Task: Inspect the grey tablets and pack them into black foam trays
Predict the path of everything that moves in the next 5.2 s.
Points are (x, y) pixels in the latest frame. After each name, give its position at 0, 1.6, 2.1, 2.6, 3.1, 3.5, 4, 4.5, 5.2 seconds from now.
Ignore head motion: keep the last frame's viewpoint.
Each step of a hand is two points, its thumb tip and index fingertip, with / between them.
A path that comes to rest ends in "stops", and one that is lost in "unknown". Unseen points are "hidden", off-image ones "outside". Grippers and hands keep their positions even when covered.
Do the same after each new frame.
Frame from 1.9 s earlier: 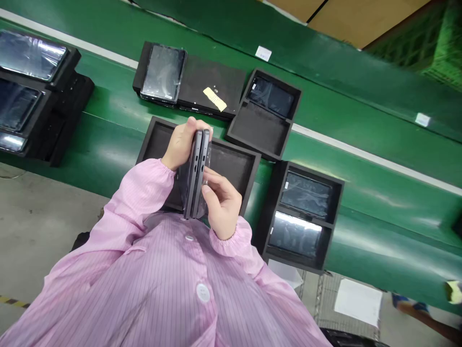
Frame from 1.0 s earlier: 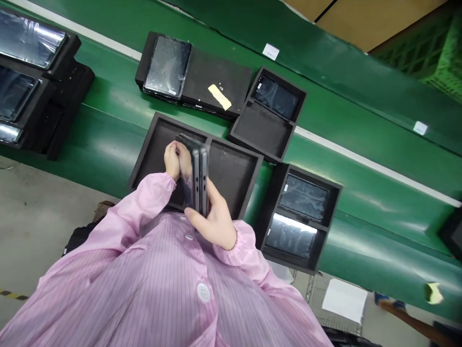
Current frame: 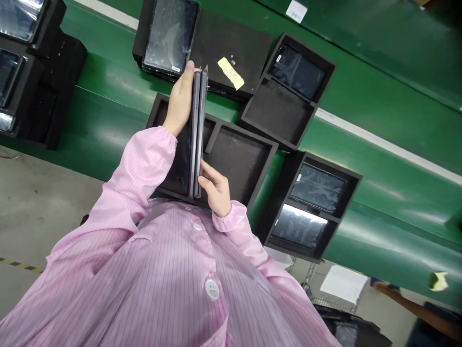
grey tablet: (193, 134) (204, 157) (206, 159) (190, 152) (185, 156) (189, 154) (192, 149) (183, 158) (183, 166)
grey tablet: (201, 134) (214, 158) (221, 163) (200, 152) (193, 156) (198, 155) (201, 150) (191, 158) (192, 165)
yellow sticker strip: (231, 73) (231, 73) (231, 73) (231, 73) (231, 73) (231, 73) (231, 73) (231, 73) (224, 81)
left hand: (188, 54)/(202, 86) (201, 92)/(213, 117) (185, 106)/(195, 106) (181, 79)/(194, 98) (184, 87)/(205, 100) (195, 112)/(211, 93) (204, 113)/(200, 88) (191, 120)/(186, 93) (197, 129)/(193, 103)

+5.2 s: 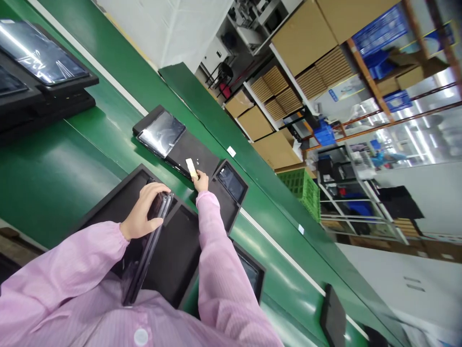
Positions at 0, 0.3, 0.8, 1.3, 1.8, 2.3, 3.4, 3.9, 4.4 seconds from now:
grey tablet: (142, 248) (144, 248) (145, 245) (145, 244) (145, 244) (145, 243) (143, 243) (145, 237) (149, 238)
grey tablet: (151, 249) (152, 249) (153, 247) (154, 246) (154, 245) (154, 245) (152, 244) (154, 238) (157, 240)
left hand: (166, 216)/(169, 193) (167, 218)/(170, 194) (168, 217)/(172, 194) (168, 218)/(171, 194) (168, 215)/(171, 193) (168, 216)/(170, 192) (161, 207)/(172, 192) (167, 207)/(171, 188) (171, 211)/(174, 190)
right hand: (194, 177)/(196, 171) (193, 175)/(193, 173) (192, 175)/(192, 174) (191, 175)/(191, 174) (191, 176)/(192, 174) (191, 175)/(191, 175) (167, 225)/(167, 230) (148, 267)/(147, 276) (148, 272)/(147, 281)

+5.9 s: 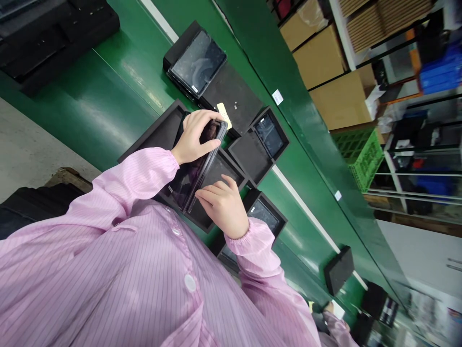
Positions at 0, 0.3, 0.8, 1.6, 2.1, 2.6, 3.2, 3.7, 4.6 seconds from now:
grey tablet: (198, 167) (198, 166) (195, 165) (188, 161) (187, 153) (186, 155) (186, 157) (186, 160) (193, 160)
grey tablet: (206, 169) (206, 168) (205, 166) (258, 108) (254, 99) (250, 102) (237, 91) stops
yellow sticker strip: (224, 115) (224, 115) (224, 115) (224, 115) (224, 115) (224, 115) (224, 115) (233, 114) (252, 113)
left hand: (223, 138)/(221, 122) (223, 137)/(221, 121) (219, 132)/(216, 118) (197, 121)/(194, 115) (192, 115)/(188, 111) (190, 116)/(188, 111) (189, 117)/(187, 110) (191, 118)/(188, 112) (204, 125)/(205, 113)
right hand: (199, 192)/(197, 198) (203, 191)/(200, 198) (208, 196)/(203, 186) (265, 139)/(257, 138) (261, 114)/(254, 118) (251, 119)/(249, 124) (238, 119)/(238, 121) unknown

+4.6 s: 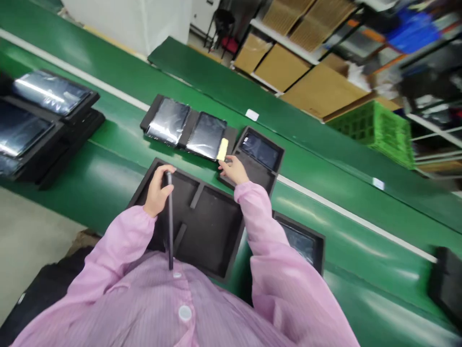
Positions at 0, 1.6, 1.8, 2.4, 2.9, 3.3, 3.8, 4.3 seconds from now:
grey tablet: (170, 220) (165, 223) (183, 196) (194, 200) (198, 201) (192, 210) (194, 226) (158, 205)
clear plastic film: hidden (160, 232) (181, 204) (192, 206) (125, 236) (196, 217) hidden hidden
left hand: (171, 186)/(171, 174) (144, 224)/(170, 198) (151, 228)/(164, 212) (171, 245)/(175, 224) (178, 241)/(180, 222) (175, 241)/(178, 221) (171, 228)/(170, 208) (146, 209)/(143, 194)
right hand: (216, 164)/(220, 162) (164, 213)/(165, 211) (197, 211)/(194, 208) (223, 224)/(228, 222) (133, 320)/(141, 318) (226, 238)/(229, 231) (200, 239)/(198, 230) (179, 251)/(176, 232)

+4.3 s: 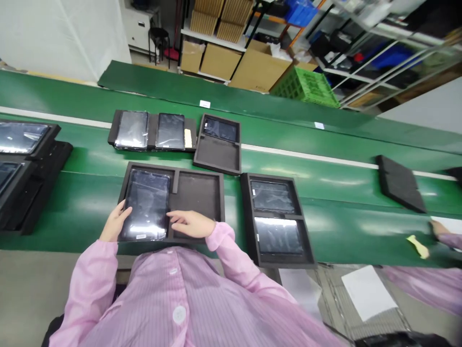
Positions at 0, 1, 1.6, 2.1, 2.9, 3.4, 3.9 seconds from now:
grey tablet: (147, 204) (151, 201) (151, 201) (151, 201) (151, 201) (147, 197) (174, 183)
grey tablet: (220, 129) (220, 129) (220, 129) (220, 130) (196, 210) (197, 203) (228, 214)
black foam tray: (173, 204) (173, 204) (173, 204) (173, 204) (173, 204) (169, 200) (196, 200)

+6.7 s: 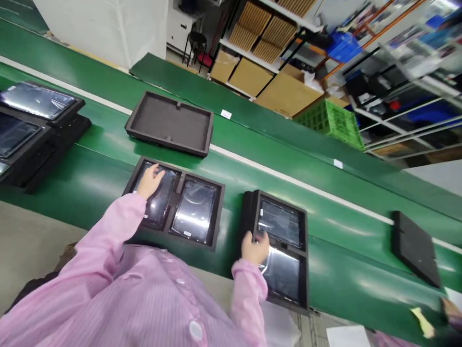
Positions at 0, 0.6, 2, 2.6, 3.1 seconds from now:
clear plastic film with label: (155, 196) (155, 196) (126, 208) (152, 188) (150, 187)
clear plastic film with label: (195, 209) (195, 209) (195, 209) (197, 207) (172, 221)
right hand: (248, 232)/(256, 229) (170, 177)/(176, 175) (148, 196)/(148, 202) (213, 190)/(213, 188) (163, 229)/(164, 231)

